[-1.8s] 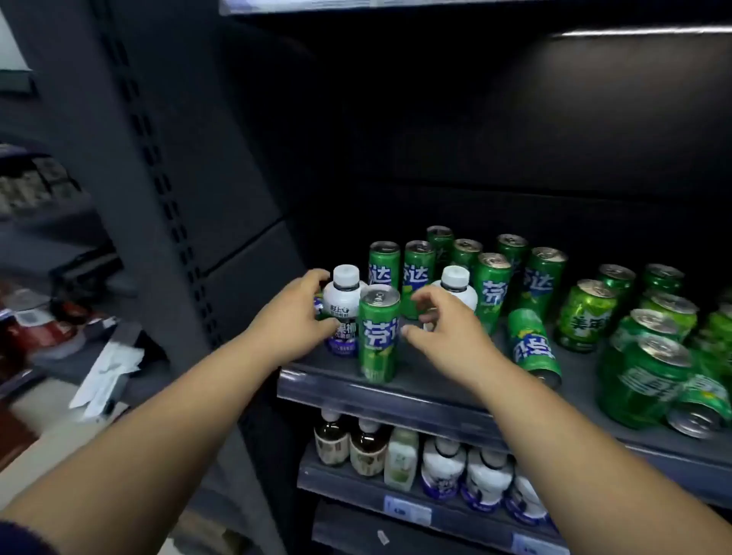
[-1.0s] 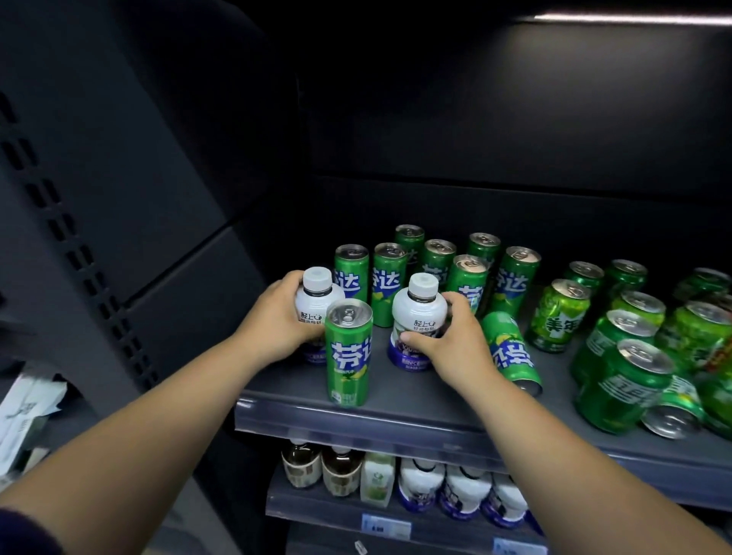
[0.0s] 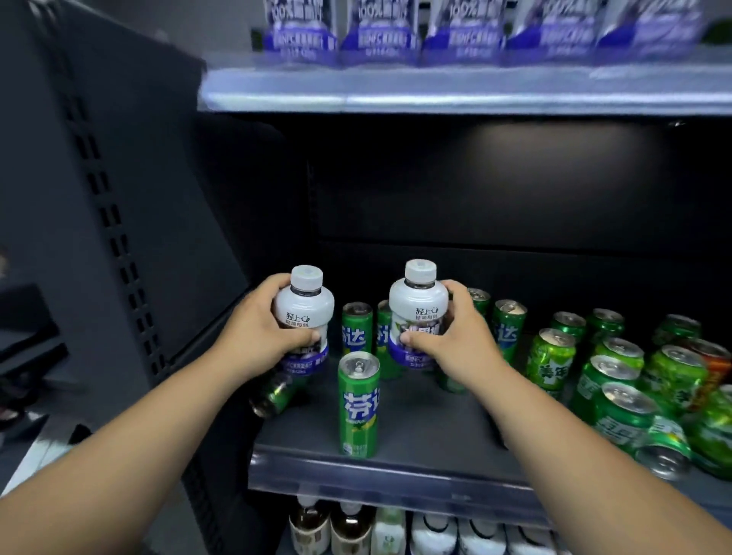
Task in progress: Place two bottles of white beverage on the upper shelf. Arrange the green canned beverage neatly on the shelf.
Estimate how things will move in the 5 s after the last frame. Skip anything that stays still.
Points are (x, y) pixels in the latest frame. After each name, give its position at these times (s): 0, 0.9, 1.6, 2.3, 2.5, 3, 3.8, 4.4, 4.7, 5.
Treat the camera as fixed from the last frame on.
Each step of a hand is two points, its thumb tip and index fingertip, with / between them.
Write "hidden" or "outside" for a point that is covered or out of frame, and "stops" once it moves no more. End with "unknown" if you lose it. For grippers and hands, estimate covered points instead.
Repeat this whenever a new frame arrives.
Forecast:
white juice bottle with purple label: (304, 320) outside outside outside outside outside hidden hidden hidden hidden
white juice bottle with purple label: (417, 315) outside outside outside outside outside hidden hidden hidden hidden
slim green Fanta can: (278, 394) (278, 394) (278, 394) (278, 394) (278, 394) (278, 394) (278, 394) (302, 376) (310, 373) (306, 386)
slim green Fanta can: (359, 405) (359, 405) (359, 405) (359, 405) (359, 405) (359, 405) (359, 405) (361, 402) (378, 399) (378, 398)
left hand: (316, 337)/(307, 285) outside outside outside outside outside (368, 389)/(350, 349) (303, 410)/(284, 373) (300, 392)/(290, 354) (308, 375)/(301, 329)
right hand: (402, 341)/(428, 290) outside outside outside outside outside (438, 428)/(431, 380) (343, 432)/(358, 388) (360, 427)/(374, 385) (359, 426)/(373, 379)

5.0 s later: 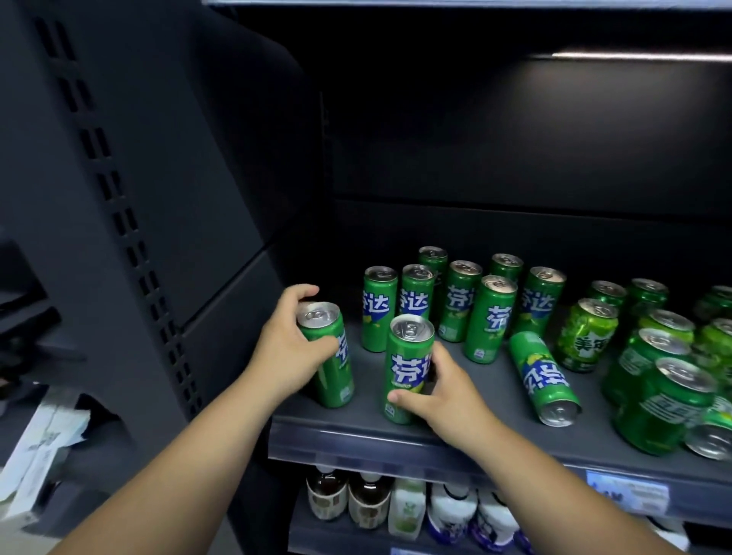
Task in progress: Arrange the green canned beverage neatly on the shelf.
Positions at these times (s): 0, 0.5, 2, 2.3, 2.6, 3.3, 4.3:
slim green Fanta can: (328, 355) (324, 361) (344, 341) (349, 322) stops
slim green Fanta can: (407, 368) (395, 370) (385, 346) (391, 330) stops
slim green Fanta can: (377, 308) (377, 308) (377, 308) (377, 308) (382, 284) (381, 269) (341, 350)
slim green Fanta can: (415, 294) (415, 294) (415, 294) (415, 294) (416, 305) (418, 285) (391, 353)
left hand: (332, 344)/(324, 294) (333, 399)/(319, 355) (360, 345)/(337, 301) (386, 277)/(372, 237) (391, 290)/(386, 250) (391, 264)/(382, 226) (357, 339)/(341, 289)
right hand: (387, 398)/(402, 348) (384, 415)/(392, 363) (383, 362)/(399, 327) (416, 282)/(430, 255) (409, 289)/(427, 249) (409, 272)/(427, 235) (385, 350)/(398, 283)

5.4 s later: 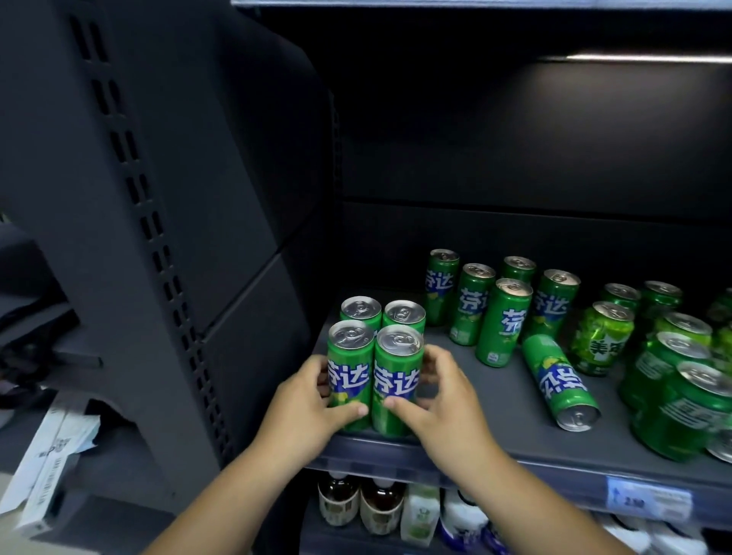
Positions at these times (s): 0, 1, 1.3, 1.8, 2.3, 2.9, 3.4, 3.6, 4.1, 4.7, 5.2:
slim green Fanta can: (503, 323) (503, 323) (503, 323) (503, 323) (503, 323) (510, 337) (529, 342) (521, 348) (493, 347) (485, 344) (495, 322)
slim green Fanta can: (559, 381) (559, 381) (559, 381) (575, 367) (606, 377) (651, 366) (634, 367) (621, 360) (560, 349) (521, 349) (522, 346)
left hand: (365, 415)/(345, 369) (370, 415)/(348, 372) (364, 413)/(339, 384) (471, 468)/(450, 445) (523, 352)/(494, 325) (518, 349)/(486, 318) (510, 332)/(510, 289) (489, 335)/(501, 297) (449, 336)/(477, 304) (448, 338)/(462, 307) (472, 302)/(461, 286)
right hand: (382, 401)/(408, 351) (389, 408)/(411, 354) (391, 411)/(412, 355) (523, 388)/(542, 360) (572, 410)/(593, 366) (578, 357)/(584, 306) (569, 375)/(567, 324) (557, 371)/(557, 323) (510, 366)/(507, 313) (488, 368)/(478, 314) (503, 350)/(484, 308)

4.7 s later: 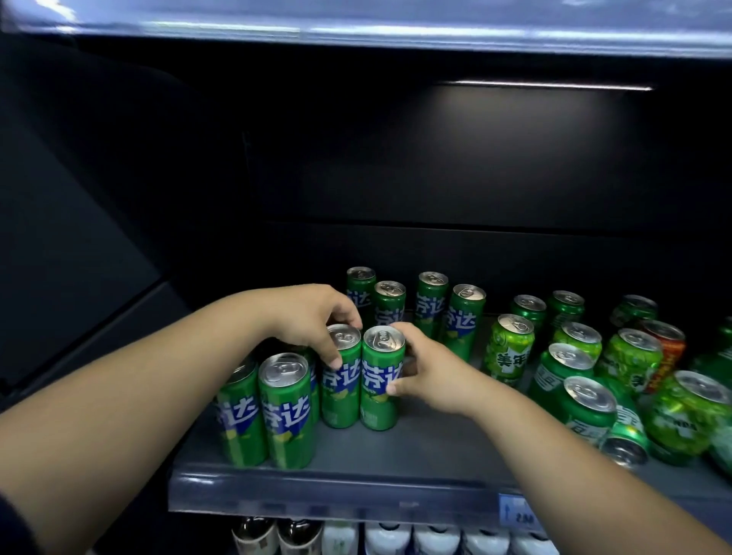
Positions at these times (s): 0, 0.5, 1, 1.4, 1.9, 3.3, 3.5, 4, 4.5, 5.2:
slim green Fanta can: (341, 377) (347, 352) stops
slim green Fanta can: (381, 378) (381, 376) (385, 353) stops
slim green Fanta can: (360, 291) (360, 291) (361, 295) (362, 301) (368, 254) (345, 412) (344, 412) stops
slim green Fanta can: (389, 306) (389, 306) (389, 306) (390, 308) (423, 267) (394, 417) (393, 414) (388, 414) stops
left hand: (339, 364)/(359, 329) (362, 325)/(360, 308) (353, 299)/(360, 259) (358, 304)/(365, 276) (368, 249)/(379, 210) (337, 423)/(358, 357) (342, 410)/(368, 358) (340, 404)/(354, 359) (334, 411)/(351, 360) (354, 394)/(348, 363)
right hand: (388, 390)/(380, 335) (405, 370)/(388, 328) (392, 324)/(408, 280) (388, 319)/(399, 287) (420, 267)/(435, 221) (381, 464)/(399, 400) (382, 461)/(398, 397) (382, 460)/(392, 395) (376, 460)/(394, 401) (382, 466)/(392, 401)

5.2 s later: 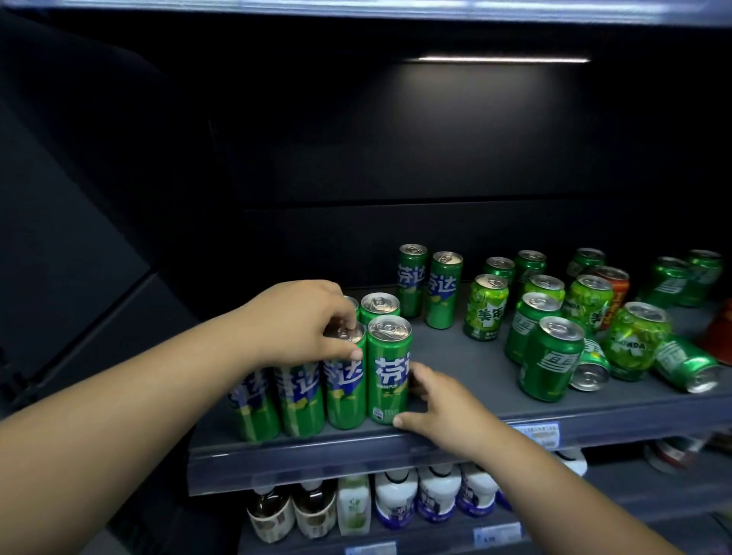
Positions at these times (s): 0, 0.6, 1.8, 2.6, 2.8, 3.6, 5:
slim green Fanta can: (412, 280) (412, 280) (420, 315) (410, 329) (410, 330) (404, 310) (420, 308)
slim green Fanta can: (443, 289) (441, 290) (455, 322) (449, 358) (441, 361) (415, 369) (427, 370)
left hand: (363, 352)/(351, 328) (411, 275)/(403, 261) (429, 297)/(426, 273) (423, 317)/(407, 292) (431, 294)/(418, 285) (412, 287)/(399, 308) (460, 331)/(431, 292)
right hand: (391, 419)/(392, 362) (461, 276)/(463, 251) (478, 305)/(459, 283) (454, 395)/(455, 349) (450, 392)/(452, 348) (432, 405)/(432, 368) (437, 367)/(434, 318)

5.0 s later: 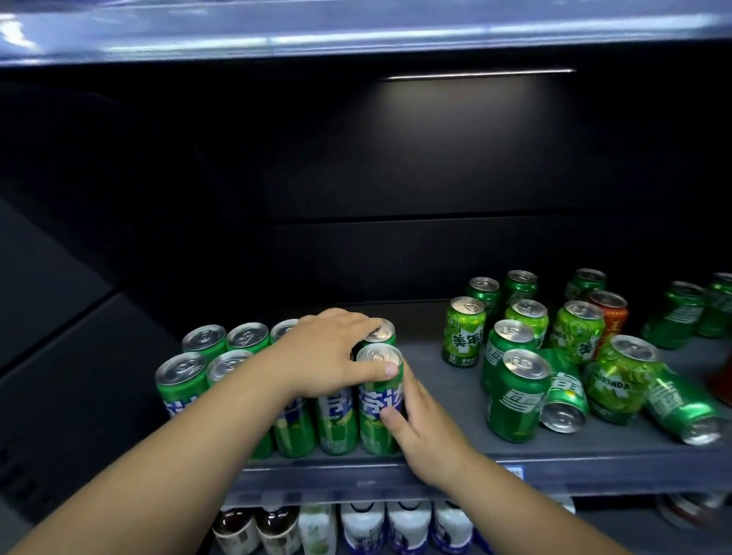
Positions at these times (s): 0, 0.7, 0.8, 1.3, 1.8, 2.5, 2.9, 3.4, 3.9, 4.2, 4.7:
slim green Fanta can: (380, 333) (378, 334) (377, 356) stops
green Sprite can: (518, 396) (518, 396) (518, 396) (518, 396) (525, 387) (540, 374) (540, 357) (543, 361) (510, 383) (494, 387) (478, 384)
green Sprite can: (563, 394) (563, 394) (563, 394) (563, 394) (563, 394) (563, 394) (563, 394) (574, 384) (550, 384) (531, 377) (534, 389)
lime green Mirinda can: (620, 379) (620, 379) (620, 379) (620, 379) (620, 379) (625, 359) (628, 355) stops
green Sprite can: (684, 409) (684, 409) (684, 409) (684, 409) (688, 377) (684, 348) stops
left hand: (394, 366)/(386, 318) (402, 369)/(386, 317) (405, 363)/(389, 306) (532, 422)/(518, 337) (557, 420)/(511, 347) (571, 403)/(524, 332) (569, 388)/(524, 319) (570, 392)/(527, 321) (540, 413)/(495, 340) (521, 417)/(474, 339) (505, 419)/(458, 343)
right hand: (375, 400)/(390, 345) (383, 396)/(402, 342) (390, 393)/(412, 341) (578, 415)/(596, 384) (639, 418)/(652, 380) (618, 383)/(631, 338) (620, 381)/(640, 344) (631, 398)/(613, 370) (592, 429)/(582, 397) (574, 406)/(560, 359) (552, 415)/(537, 341)

